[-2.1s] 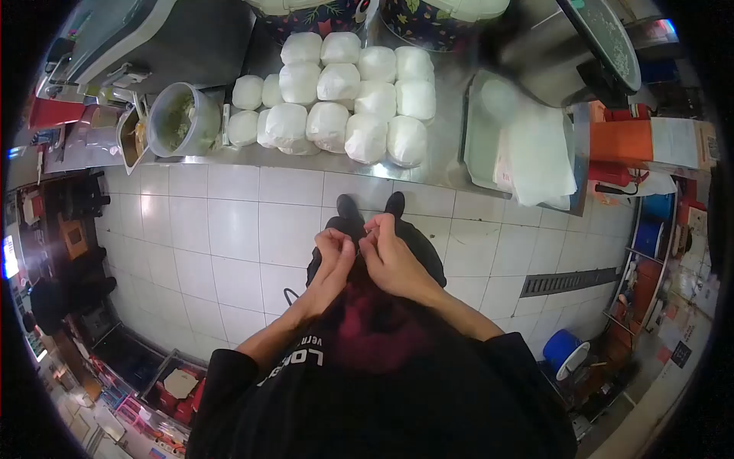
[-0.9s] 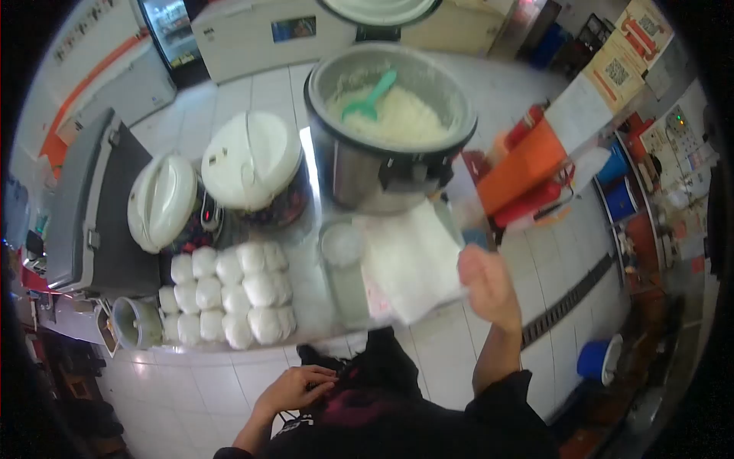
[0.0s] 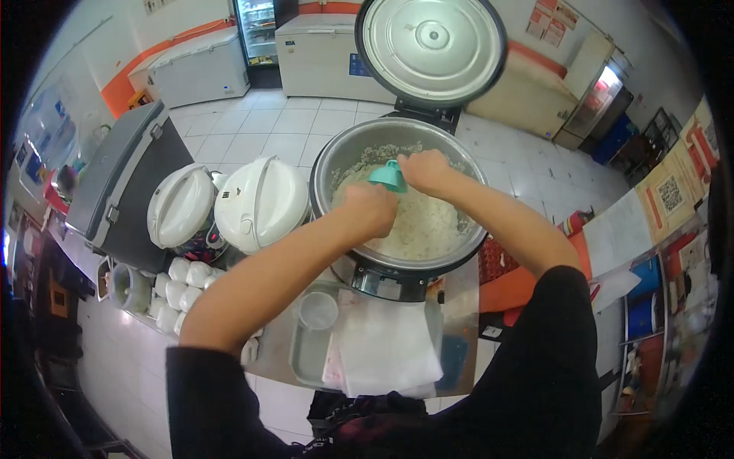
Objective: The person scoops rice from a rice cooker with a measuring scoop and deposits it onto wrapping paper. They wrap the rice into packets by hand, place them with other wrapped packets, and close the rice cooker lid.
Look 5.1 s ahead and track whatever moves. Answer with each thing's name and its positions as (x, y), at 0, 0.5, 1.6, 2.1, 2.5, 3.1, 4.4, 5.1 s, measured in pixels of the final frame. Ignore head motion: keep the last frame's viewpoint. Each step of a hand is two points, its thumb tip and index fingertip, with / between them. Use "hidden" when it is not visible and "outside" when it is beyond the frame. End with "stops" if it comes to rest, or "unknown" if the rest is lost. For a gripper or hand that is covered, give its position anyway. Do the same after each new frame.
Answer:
teal measuring scoop: (389, 177) (382, 189) (386, 207) (406, 231) (421, 157) (444, 163) (444, 340) (398, 365)
white rice paddle: (357, 198) (340, 161) (285, 237) (313, 223) (406, 151) (392, 149) hidden hidden
round portion of rice: hidden hidden hidden hidden (390, 144) (442, 150) (445, 340) (384, 365)
left hand: (378, 228)/(376, 215) (300, 180)/(306, 164) (271, 285)/(260, 247) (290, 265)/(291, 235) (403, 185)/(402, 174) (388, 160)/(386, 164) outside/(264, 457) outside
right hand: (408, 171)/(411, 168) (409, 197)/(408, 198) (408, 203)/(407, 197) (426, 231)/(437, 227) (425, 178)/(429, 188) (450, 191)/(455, 196) (426, 382)/(425, 386) (387, 393)/(378, 391)

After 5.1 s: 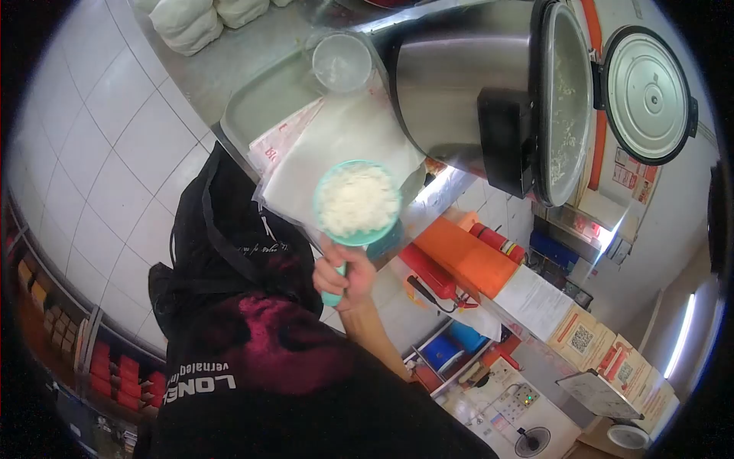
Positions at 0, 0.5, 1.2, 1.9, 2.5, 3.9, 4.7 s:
teal measuring scoop: (357, 210) (355, 214) (373, 200) (495, 263) (517, 86) stops
white wrapping paper (rice packet): (333, 149) (333, 149) (333, 149) (333, 149) (344, 163) (356, 164) (356, 161)
round portion of rice: (358, 200) (358, 200) (380, 184) (343, 168) stops
left hand: (172, 307)/(179, 302) (193, 299)/(203, 294) (158, 286)/(169, 276) (160, 209)/(159, 198) (289, 218)/(306, 204) (331, 200)/(324, 195) (331, 201)/(340, 196)
right hand: (345, 244)/(334, 232) (351, 242)/(340, 223) (391, 211)/(379, 199) (444, 231)/(481, 227) (397, 249)/(396, 240) (369, 237)/(364, 231) (367, 237)/(369, 234)

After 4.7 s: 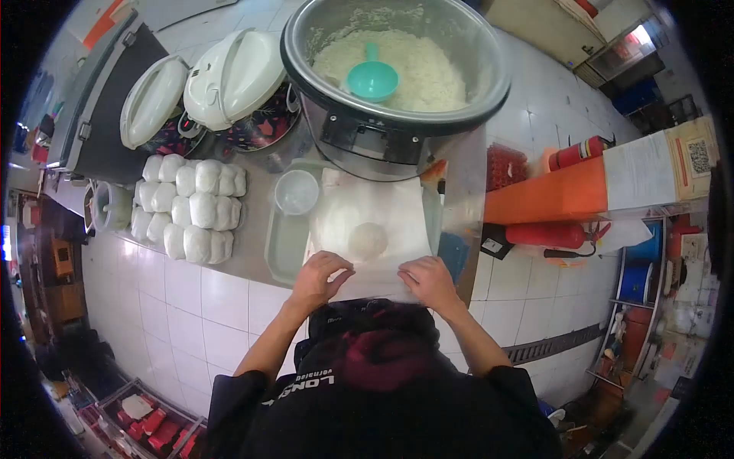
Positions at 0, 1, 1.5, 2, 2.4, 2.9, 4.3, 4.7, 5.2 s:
white wrapping paper (rice packet): (369, 229) (368, 226) (392, 235) (388, 236) (371, 256) (369, 249) (379, 237) (382, 245) (372, 242)
left hand: (352, 274)/(352, 267) (318, 238)/(316, 238) (359, 270)/(364, 263) (363, 269)/(366, 258) (355, 273)/(361, 264) (319, 245)/(326, 236) (341, 248)/(340, 239) (349, 240)/(344, 233) (345, 235)/(341, 228)
right hand: (403, 276)/(405, 271) (413, 227)/(420, 220) (382, 214)/(381, 211) (367, 246)/(372, 238) (374, 266)/(371, 252) (418, 248)/(415, 223) (395, 235)/(396, 228) (395, 232)/(394, 230) (384, 218)/(383, 209)

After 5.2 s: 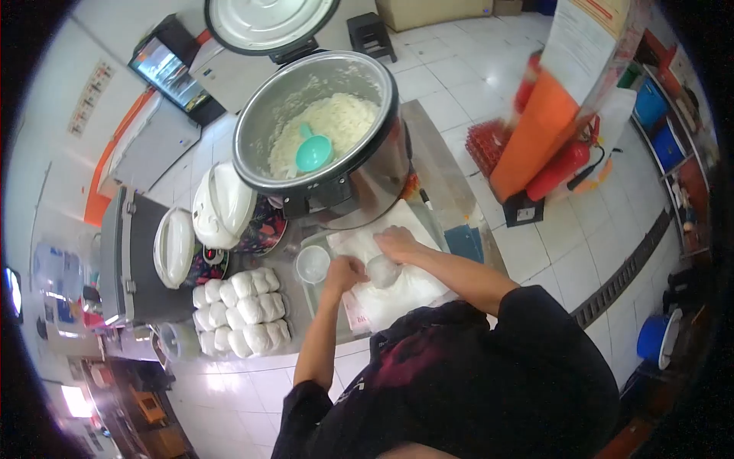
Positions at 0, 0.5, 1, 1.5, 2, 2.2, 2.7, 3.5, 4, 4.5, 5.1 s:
teal measuring scoop: (313, 151) (313, 151) (313, 151) (313, 151) (313, 151) (313, 151) (313, 151) (311, 154) (304, 72) (323, 27) (298, 104)
white rice paddle: hidden hidden hidden hidden hidden hidden hidden hidden (289, 167) (260, 164) (221, 161)
white wrapping paper (rice packet): (382, 271) (378, 293) (325, 323) (290, 365) (227, 334) (196, 304) stops
left hand: (366, 277)/(361, 274) (360, 297)/(361, 297) (327, 321)/(317, 321) (294, 383)/(289, 358) (206, 350)/(217, 338) (198, 351)/(201, 345) (196, 309)/(180, 302) (184, 223)/(172, 204) (270, 139)/(267, 138) (283, 163)/(282, 164) (208, 200)/(195, 185)
right hand: (387, 247)/(384, 241) (386, 293)/(374, 284) (331, 332)/(333, 323) (284, 364)/(276, 353) (221, 343)/(221, 328) (185, 310)/(187, 296) (186, 301)/(186, 292) (304, 139)/(302, 136) (311, 59)/(308, 55) (350, 21)/(362, 13) (322, 106)/(318, 95)

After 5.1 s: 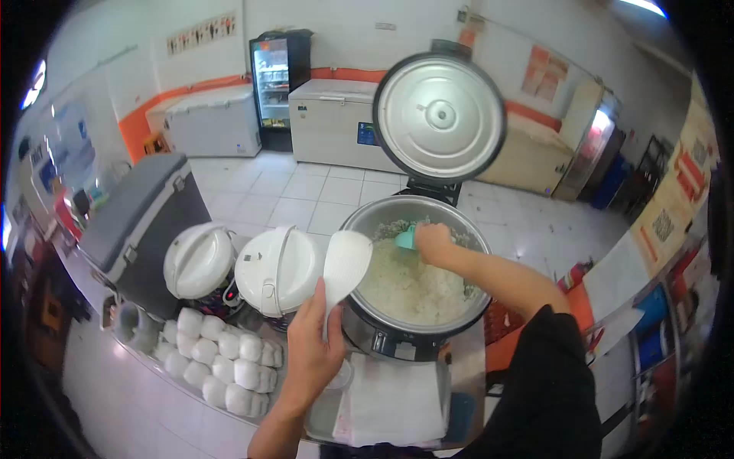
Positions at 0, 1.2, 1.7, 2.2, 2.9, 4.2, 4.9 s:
teal measuring scoop: (407, 239) (434, 253) (447, 238) (457, 238) (460, 229) (396, 404) (403, 280)
white rice paddle: (345, 265) (418, 238) (441, 226) (415, 229) (380, 285) (379, 279) (379, 279)
round portion of rice: hidden hidden (428, 233) (460, 232) (462, 225) hidden (387, 410)
left hand: (337, 311)/(326, 284) (413, 273)/(414, 261) (438, 259)/(440, 261) (408, 249)/(402, 243) (388, 263)/(387, 250) (353, 434)/(350, 404) (358, 441)/(359, 434)
right hand: (425, 253)/(426, 241) (436, 280)/(442, 286) (448, 273)/(448, 276) (460, 272)/(463, 273) (467, 264)/(467, 263) (405, 424)/(407, 405) (401, 437)/(398, 431)

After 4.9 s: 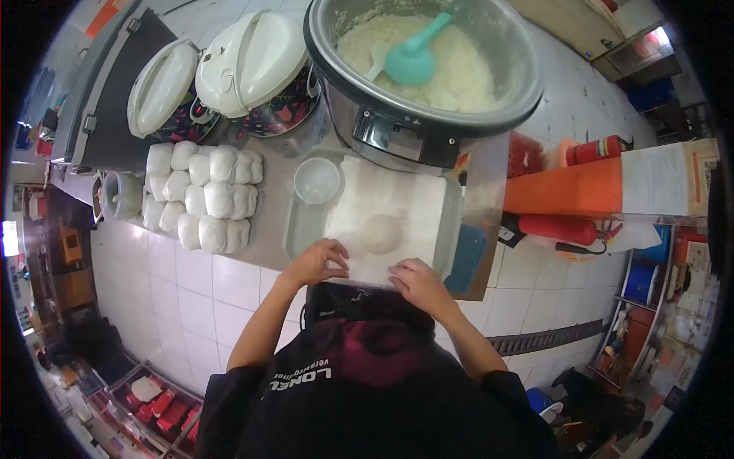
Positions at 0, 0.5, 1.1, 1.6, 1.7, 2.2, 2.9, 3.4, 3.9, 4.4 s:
white wrapping paper sheet: (387, 224) (382, 224) (385, 225) (384, 225) (384, 225) (383, 228) (382, 229) (392, 221) (373, 243) (381, 252)
left hand: (345, 278)/(346, 269) (349, 278)/(351, 270) (355, 269)/(354, 267) (352, 276)/(353, 251) (351, 281)/(354, 254) (330, 277)/(335, 272) (332, 230)/(330, 233) (372, 195)/(381, 180) (370, 279)/(378, 269) (363, 293)/(376, 275)
right hand: (395, 278)/(393, 269) (397, 281)/(396, 282) (401, 280)/(404, 271) (415, 278)/(417, 272) (413, 280)/(415, 274) (417, 295)/(418, 288) (425, 240)/(433, 241) (412, 213)/(419, 201) (386, 244)/(385, 242) (374, 274)/(373, 253)

